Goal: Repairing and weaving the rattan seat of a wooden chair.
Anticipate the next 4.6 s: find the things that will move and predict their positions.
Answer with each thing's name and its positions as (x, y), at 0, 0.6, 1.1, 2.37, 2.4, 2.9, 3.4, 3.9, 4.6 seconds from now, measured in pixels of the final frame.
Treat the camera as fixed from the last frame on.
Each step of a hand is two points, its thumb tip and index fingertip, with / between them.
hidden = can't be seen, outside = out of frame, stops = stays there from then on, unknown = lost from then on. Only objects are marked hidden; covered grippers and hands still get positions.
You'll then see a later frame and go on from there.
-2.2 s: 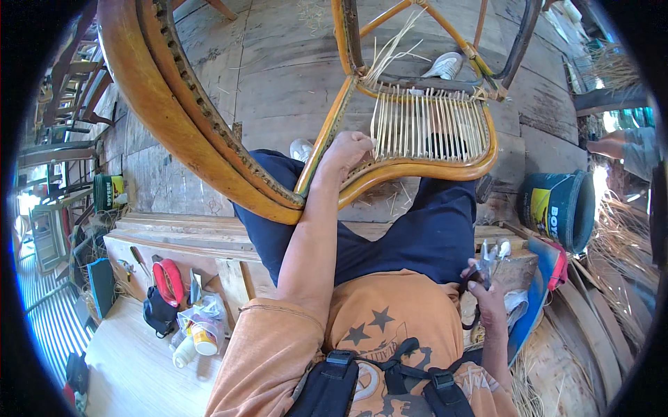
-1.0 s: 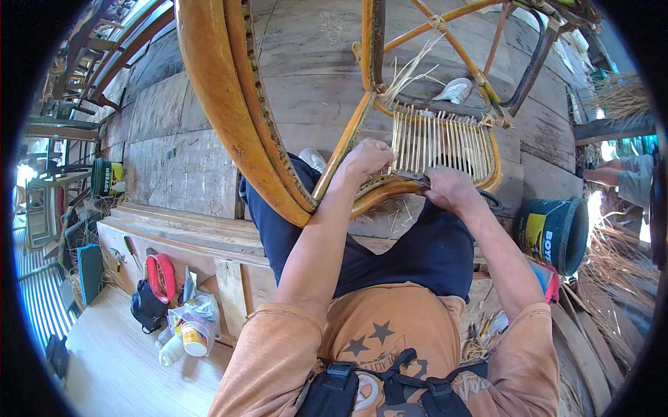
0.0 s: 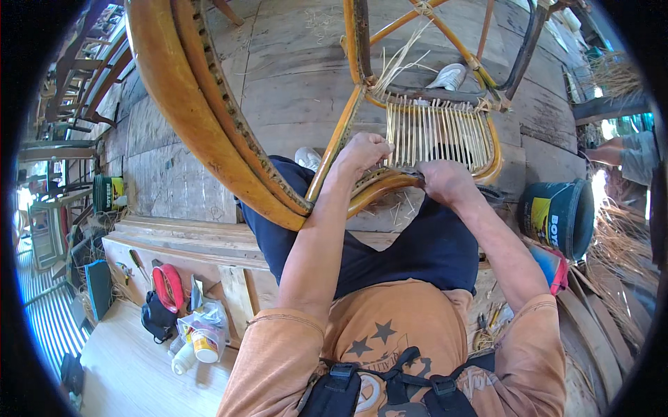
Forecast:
rattan chair frame: (361, 88) (353, 85) (361, 77) (355, 83) (361, 83) (363, 82) (370, 81) (371, 73) (376, 73)
left hand: (389, 151)/(388, 153) (376, 159)/(374, 163) (379, 158)/(377, 162) (370, 158)/(369, 164) (373, 159)/(371, 164) (376, 159)/(371, 166) (368, 168)/(369, 167) (360, 161)/(356, 167) (360, 159)/(358, 164)
right hand: (426, 182)/(430, 178) (473, 287)/(481, 284) (488, 272)/(488, 269) (569, 224)/(537, 228) (530, 193)/(511, 203) (457, 184)/(454, 188) (462, 187)/(458, 193) (452, 183)/(450, 183) (452, 181)/(448, 183)

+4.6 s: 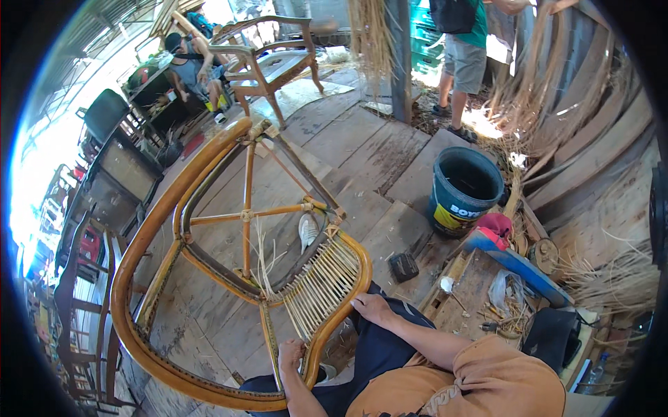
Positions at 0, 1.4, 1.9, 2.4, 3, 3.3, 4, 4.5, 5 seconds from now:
rattan chair frame: (257, 292) (255, 288) (252, 291) (253, 297) (257, 307) stops
right hand: (354, 301)/(357, 301) (351, 303)/(355, 303) (349, 303)/(353, 302) (350, 307)/(354, 307) (346, 317)/(349, 315) (328, 336)/(331, 334) (325, 344)/(320, 340) stops

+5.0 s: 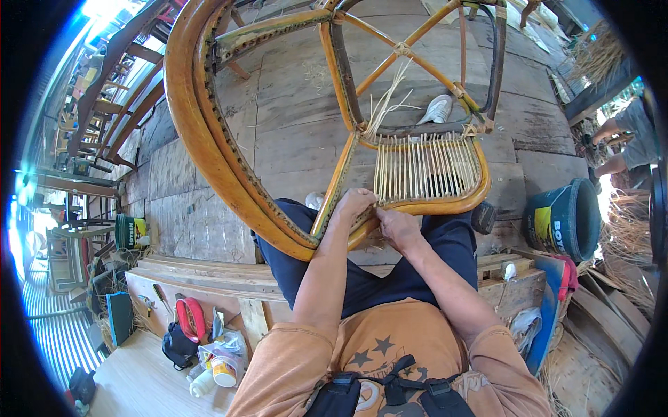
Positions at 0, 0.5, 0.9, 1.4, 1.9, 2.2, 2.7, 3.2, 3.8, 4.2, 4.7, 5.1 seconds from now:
rattan chair frame: (355, 133) (356, 135) (356, 132) (358, 133) (359, 131) (368, 131) (386, 124) (379, 132) (356, 136) stops
left hand: (378, 196)/(376, 201) (376, 199)/(375, 202) (376, 202)/(375, 202) (376, 201)/(375, 203) (372, 203)/(371, 204) (365, 227)/(364, 218) (200, 218)/(218, 210) (253, 203)/(268, 187) (278, 234)/(298, 224) (251, 223)/(277, 206) (365, 192)/(362, 191) (372, 186)/(375, 193)
right hand: (385, 220)/(383, 217) (386, 223)/(382, 216) (394, 226)/(387, 214) (386, 222)/(379, 210) (381, 225)/(380, 217) (432, 214)/(431, 208) (474, 189)/(480, 186) (481, 182)/(484, 180) (479, 191)/(481, 178) (479, 185)/(485, 183) (480, 189)/(489, 183) (414, 220)/(415, 205)

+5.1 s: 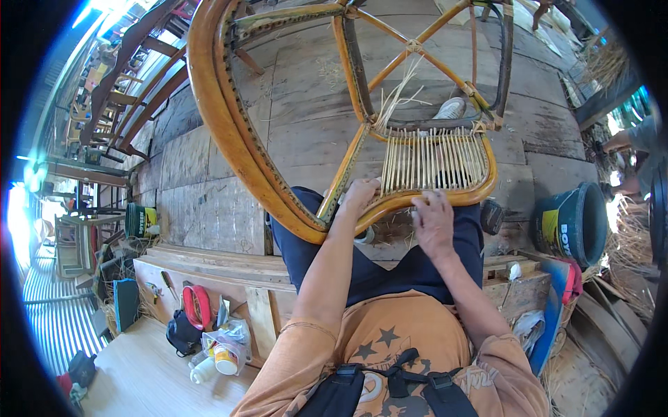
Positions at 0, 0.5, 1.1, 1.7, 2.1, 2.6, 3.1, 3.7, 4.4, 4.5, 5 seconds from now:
left hand: (381, 179)/(384, 187) (386, 190)/(388, 190) (386, 197)/(388, 194) (383, 190)/(385, 191) (377, 191)/(380, 194) (364, 187)/(363, 190) (361, 181)/(362, 184) (364, 183)/(361, 184) (363, 182)/(359, 184) (364, 183)/(361, 184) (368, 186)/(367, 186)
right hand: (422, 213)/(422, 198) (402, 212)/(396, 200) (397, 207)/(389, 196) (386, 209)/(385, 200) (383, 212)/(382, 204) (446, 235)/(446, 225) (495, 333)/(496, 333) (530, 346)/(530, 345) (512, 344)/(514, 344) (510, 341)/(513, 340) (506, 348)/(508, 346)

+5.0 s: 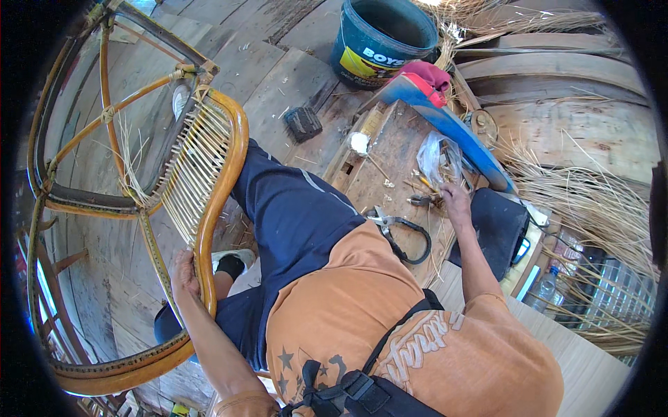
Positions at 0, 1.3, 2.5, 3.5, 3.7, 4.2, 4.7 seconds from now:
rattan chair frame: (142, 212) (144, 214) (140, 227) (150, 231) (150, 233) (149, 232) (146, 230)
left hand: (191, 248)/(192, 247) (210, 255)/(208, 246) (211, 235)/(211, 227) (204, 231)/(208, 226) stops
right hand: (444, 191)/(444, 186) (451, 178)/(449, 173) (202, 241)/(199, 240) (203, 234)/(199, 236) stops

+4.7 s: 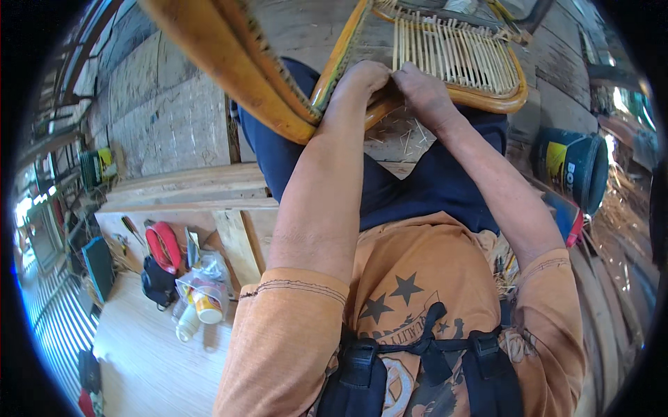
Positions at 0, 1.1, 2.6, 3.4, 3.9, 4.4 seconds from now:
right hand: (409, 85)/(400, 79) (411, 83)/(404, 79) (473, 96)/(473, 87) (481, 107)/(479, 101) (402, 90)/(398, 76) (402, 90)/(400, 80)

